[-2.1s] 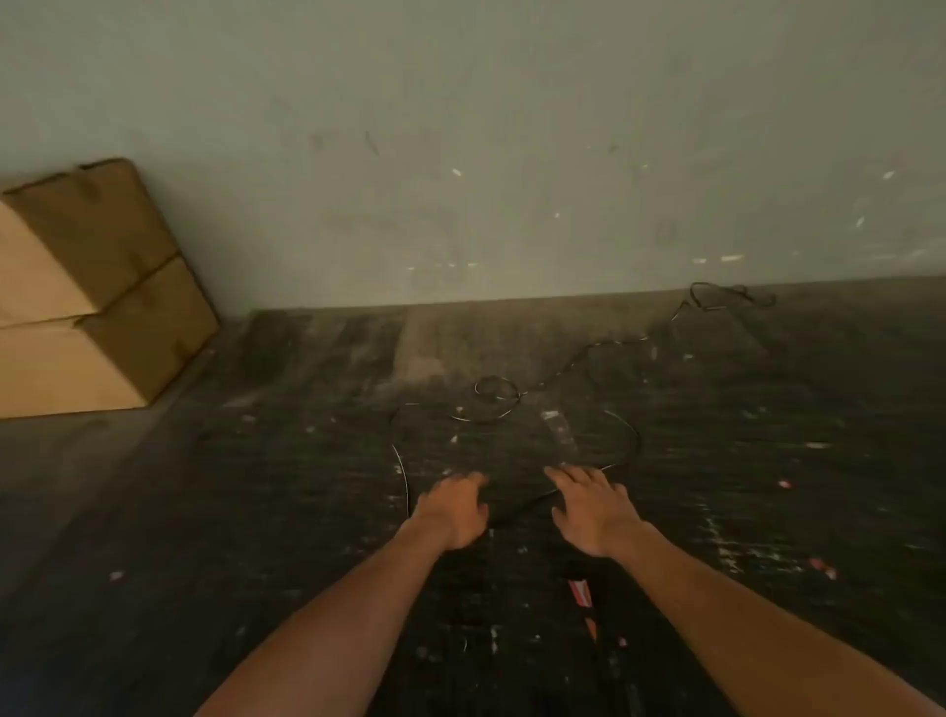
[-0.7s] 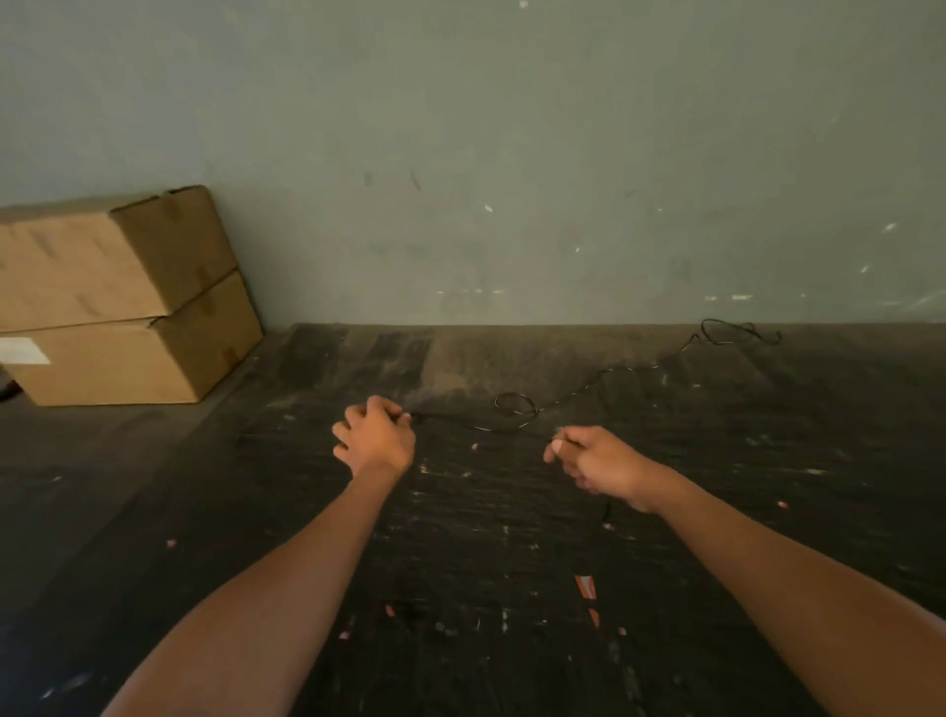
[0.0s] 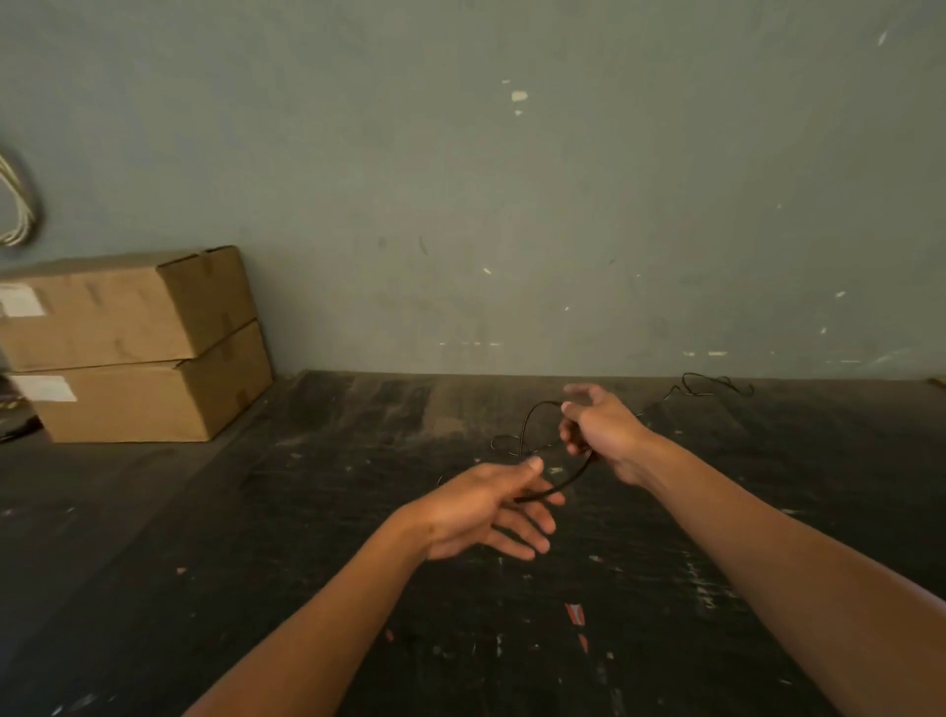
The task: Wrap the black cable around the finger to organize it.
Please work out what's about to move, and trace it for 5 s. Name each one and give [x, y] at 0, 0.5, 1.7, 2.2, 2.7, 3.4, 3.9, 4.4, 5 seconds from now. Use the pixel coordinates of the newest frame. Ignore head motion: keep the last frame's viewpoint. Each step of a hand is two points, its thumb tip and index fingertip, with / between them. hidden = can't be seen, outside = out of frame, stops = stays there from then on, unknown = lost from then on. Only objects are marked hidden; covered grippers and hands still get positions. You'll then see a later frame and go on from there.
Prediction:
black cable: [554, 466] [527, 404] [505, 424] [480, 405] [461, 425] [493, 459] [479, 411] [452, 414] [479, 460]
left hand: [540, 461]/[561, 503] [517, 412]/[547, 412] [502, 422]/[536, 412] [485, 364]/[521, 343] [469, 373]/[498, 352] [504, 440]/[540, 428] [488, 377]/[526, 359] [455, 370]/[486, 349] [484, 431]/[520, 422]
right hand: [566, 406]/[556, 394] [544, 425]/[524, 408] [510, 367]/[511, 372] [505, 464]/[505, 492] [442, 524]/[450, 554] [517, 381]/[526, 380] [514, 430]/[512, 459] [423, 533]/[422, 565] [496, 401]/[504, 398]

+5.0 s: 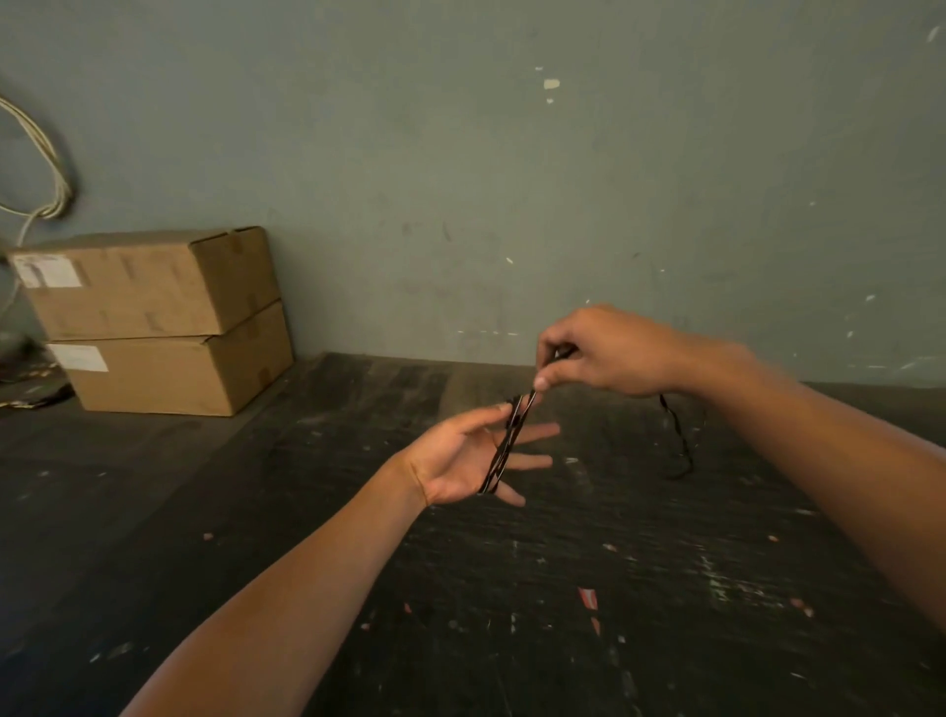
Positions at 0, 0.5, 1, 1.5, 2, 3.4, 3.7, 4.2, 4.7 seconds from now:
black cable: [507, 441] [505, 434] [480, 383] [475, 403] [512, 457] [502, 449] [521, 461] [514, 432] [495, 412]
left hand: [516, 412]/[550, 405] [521, 400]/[560, 388] [487, 341]/[517, 325] [480, 365]/[506, 350] [526, 428]/[557, 420] [515, 412]/[546, 410] [535, 428]/[569, 422] [528, 395]/[569, 383] [503, 376]/[535, 361]
right hand: [531, 382]/[538, 380] [547, 372]/[542, 387] [491, 479]/[476, 502] [483, 474]/[485, 498] [534, 368]/[546, 365] [512, 448]/[517, 452] [539, 387]/[544, 384] [550, 431]/[533, 445] [484, 506]/[470, 525]

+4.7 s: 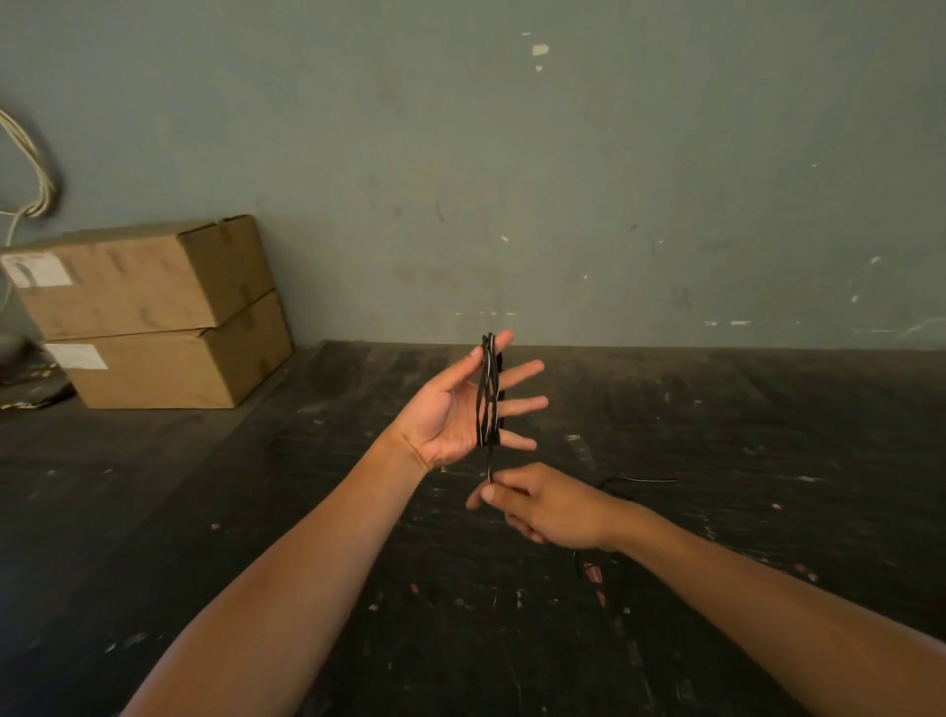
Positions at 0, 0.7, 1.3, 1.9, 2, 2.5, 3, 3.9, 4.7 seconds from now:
black cable: [489, 392] [512, 435] [515, 390] [493, 370] [490, 379] [506, 425] [513, 420] [474, 389] [500, 453]
left hand: [496, 354]/[529, 338] [524, 400]/[554, 392] [529, 349]/[579, 333] [499, 326]/[541, 311] [499, 335]/[539, 321] [519, 386]/[557, 377] [534, 382]/[580, 374] [484, 350]/[522, 336] [522, 418]/[568, 415]
right hand: [482, 486]/[469, 506] [531, 378]/[539, 372] [547, 351]/[541, 367] [481, 466]/[466, 494] [478, 470]/[473, 501] [525, 351]/[533, 358] [555, 331]/[554, 343] [461, 576]/[479, 581] [545, 343]/[545, 349]

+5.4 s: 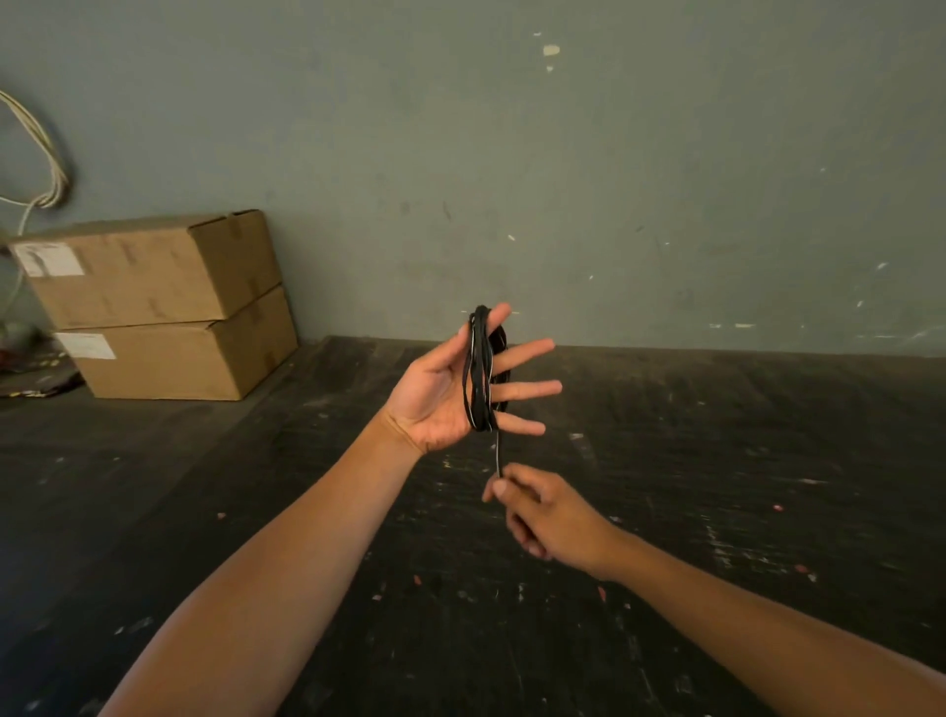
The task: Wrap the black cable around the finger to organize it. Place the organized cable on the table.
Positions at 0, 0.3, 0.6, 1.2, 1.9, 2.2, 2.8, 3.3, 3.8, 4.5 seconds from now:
black cable: [482, 370] [475, 389] [490, 423] [512, 445] [506, 401] [505, 389] [499, 400] [517, 423] [557, 459] [598, 589]
left hand: [490, 331]/[534, 316] [477, 349]/[513, 336] [499, 385]/[533, 385] [537, 412]/[580, 408] [512, 364]/[557, 350] [503, 350]/[544, 333] [478, 369]/[499, 343] [504, 397]/[523, 377] [522, 454]/[533, 435] [598, 611]/[605, 581]
right hand: [494, 483]/[487, 500] [475, 489]/[475, 507] [502, 405]/[497, 409] [557, 365]/[539, 364] [524, 444]/[510, 441] [526, 441]/[521, 431] [536, 450]/[541, 427] [518, 464]/[516, 459] [580, 465]/[566, 483] [611, 572]/[592, 586]

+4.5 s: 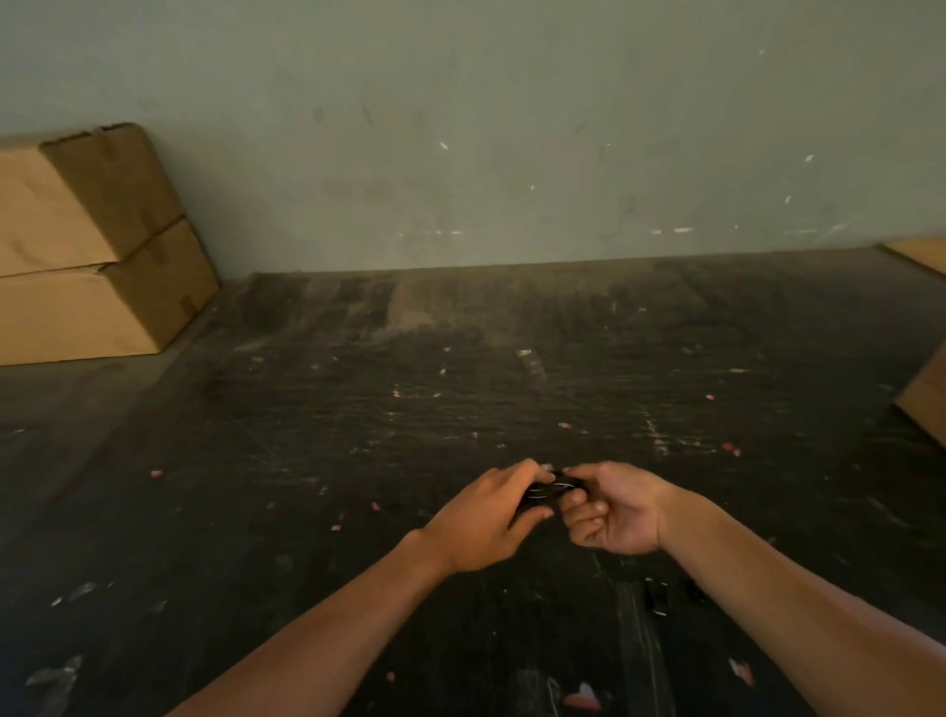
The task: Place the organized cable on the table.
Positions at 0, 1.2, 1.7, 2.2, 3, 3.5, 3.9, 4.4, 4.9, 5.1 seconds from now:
black cable: [548, 489] [544, 612] [546, 597] [546, 586] [525, 576] [532, 581] [508, 558] [504, 552] [510, 545] [528, 539]
black binder clip: [656, 597] [614, 549] [559, 530] [563, 533] [546, 521] [545, 530] [519, 502] [516, 505] [515, 509] [533, 515]
left hand: [548, 509]/[554, 481] [577, 564]/[557, 534] [571, 561]/[553, 521] [546, 523]/[550, 528] [538, 492]/[544, 518] [538, 503]/[548, 526] [502, 483]/[514, 505] [496, 482]/[506, 501] [493, 477]/[492, 482] [514, 488]/[514, 493]
right hand: [560, 473]/[542, 488] [604, 550]/[590, 545] [550, 548]/[537, 532] [560, 530]/[557, 519] [550, 537]/[542, 496] [548, 525]/[540, 519] [529, 508]/[528, 513] [526, 523]/[526, 513] [520, 540]/[519, 547] [514, 531]/[511, 539]

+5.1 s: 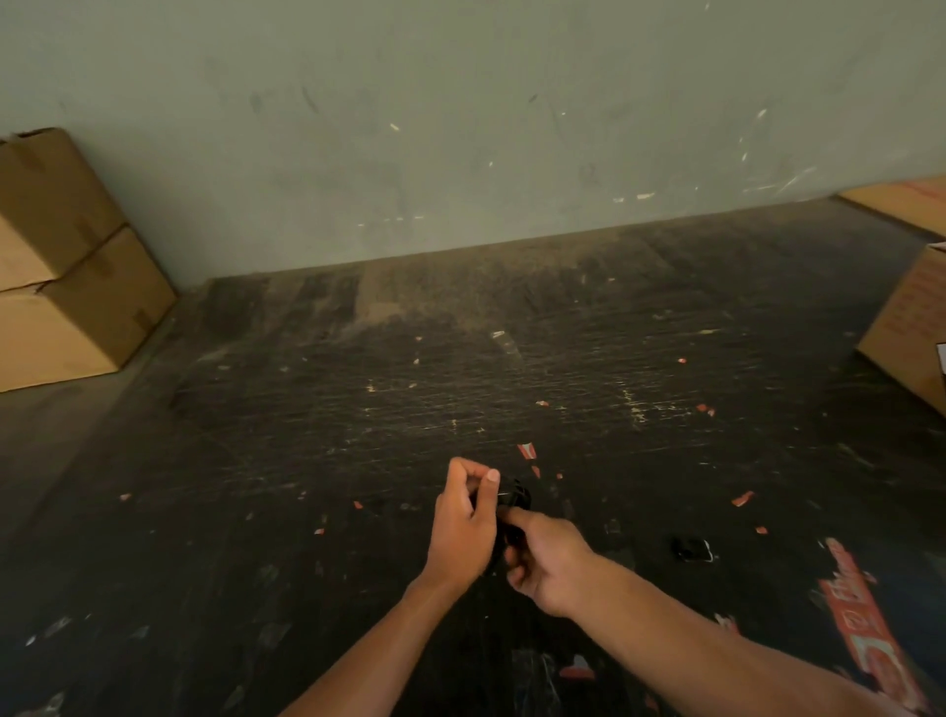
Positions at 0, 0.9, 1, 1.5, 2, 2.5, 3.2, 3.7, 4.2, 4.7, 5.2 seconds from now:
black cable: [508, 520] [511, 528] [512, 528] [512, 539] [518, 559] [523, 554] [518, 505] [546, 501] [523, 500] [508, 529] [506, 527]
black binder clip: [508, 498] [515, 498] [516, 500] [513, 496] [523, 514] [520, 509] [566, 499] [586, 526] [559, 531] [518, 576] [511, 571]
black binder clip: [692, 548] [692, 548] [692, 548] [692, 548] [692, 548] [692, 548] [692, 548] [692, 548] [648, 526] [603, 504] [525, 484]
left hand: [491, 472]/[491, 477] [502, 483]/[510, 498] [503, 487]/[507, 500] [503, 495]/[506, 507] [511, 507]/[518, 521] [510, 496]/[519, 516] [491, 514]/[484, 495] [526, 496]/[523, 473] [499, 472]/[507, 466] [503, 486]/[518, 463] [512, 473]/[525, 489]
right hand: [495, 515]/[492, 523] [519, 509]/[505, 505] [517, 512]/[505, 514] [519, 505]/[509, 494] [527, 507]/[516, 499] [525, 508]/[519, 499] [569, 492]/[559, 470] [590, 518]/[579, 509] [665, 544]/[678, 509] [601, 516]/[585, 492] [545, 509]/[518, 484]

